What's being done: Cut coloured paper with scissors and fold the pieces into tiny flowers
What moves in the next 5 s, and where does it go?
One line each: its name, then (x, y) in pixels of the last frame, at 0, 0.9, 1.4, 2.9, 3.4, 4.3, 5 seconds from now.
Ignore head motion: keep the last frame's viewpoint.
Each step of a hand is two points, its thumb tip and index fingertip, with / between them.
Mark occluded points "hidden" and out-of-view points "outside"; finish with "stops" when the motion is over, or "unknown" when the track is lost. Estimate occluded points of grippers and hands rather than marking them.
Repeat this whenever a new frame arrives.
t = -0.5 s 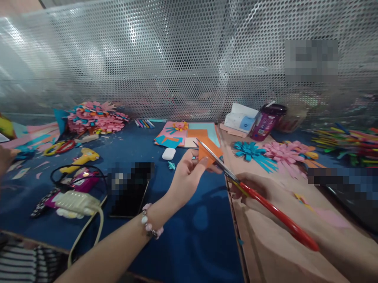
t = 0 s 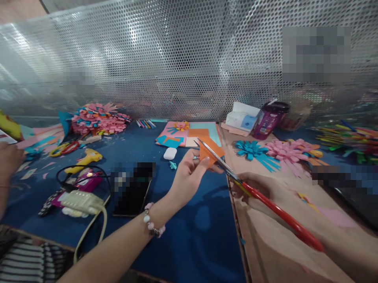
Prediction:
right hand: (239, 198)/(230, 184) (238, 196)/(230, 181) (238, 199)/(229, 184) (242, 201)/(241, 198) (242, 201)/(241, 199) (243, 199)/(242, 204) (242, 198)/(242, 204)

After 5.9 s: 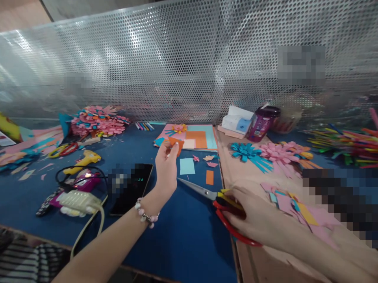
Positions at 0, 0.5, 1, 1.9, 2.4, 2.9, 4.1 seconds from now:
orange paper square: (176, 145) (187, 152) (196, 156) (213, 176) (204, 175) (204, 180) (205, 179)
small orange paper strip: (210, 178) hidden hidden (253, 186) stops
left hand: (177, 145)/(178, 146) (191, 153)/(186, 152) (199, 156)/(198, 154) (211, 184)/(215, 170) (204, 176)/(204, 171) (205, 181)/(205, 172) (209, 183)/(209, 174)

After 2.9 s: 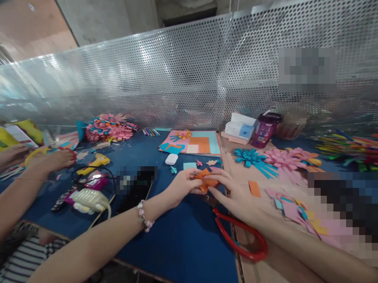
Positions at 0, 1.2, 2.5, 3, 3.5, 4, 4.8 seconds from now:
right hand: (212, 187)/(205, 180) (214, 181)/(213, 183) (212, 180)/(212, 182) (213, 181)/(214, 181) (213, 182)/(213, 183) (213, 181)/(214, 183) (211, 181)/(210, 186)

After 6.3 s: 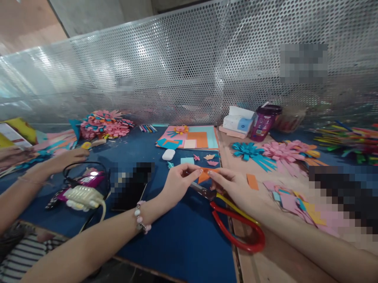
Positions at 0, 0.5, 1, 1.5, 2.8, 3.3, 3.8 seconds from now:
scissors with red and yellow handles: (219, 204) (219, 204) (219, 204) (219, 204) (219, 204) (225, 191) (231, 178)
orange paper square: (204, 175) (209, 177) (212, 177) (211, 177) (201, 167) (196, 166) (189, 166)
left hand: (201, 171)/(201, 173) (203, 174)/(204, 176) (204, 174)/(205, 176) (205, 174)/(205, 176) (199, 167)/(202, 169) (197, 167)/(197, 171) (196, 166)/(194, 166)
right hand: (210, 173)/(208, 180) (206, 177)/(204, 185) (204, 181)/(204, 190) (203, 186)/(204, 195) (205, 185)/(208, 191) unknown

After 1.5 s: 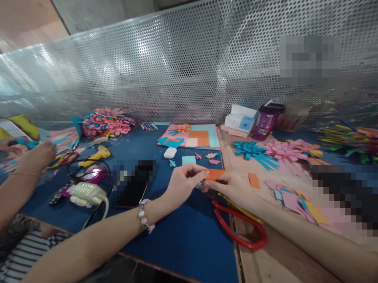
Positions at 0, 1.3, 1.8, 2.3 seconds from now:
scissors with red and yellow handles: (221, 202) (221, 202) (227, 189) (233, 177)
orange paper square: (214, 175) (204, 165) (199, 164) (192, 164)
left hand: (207, 172)/(208, 174) (202, 165)/(204, 167) (199, 165)/(200, 168) (199, 164)/(197, 164)

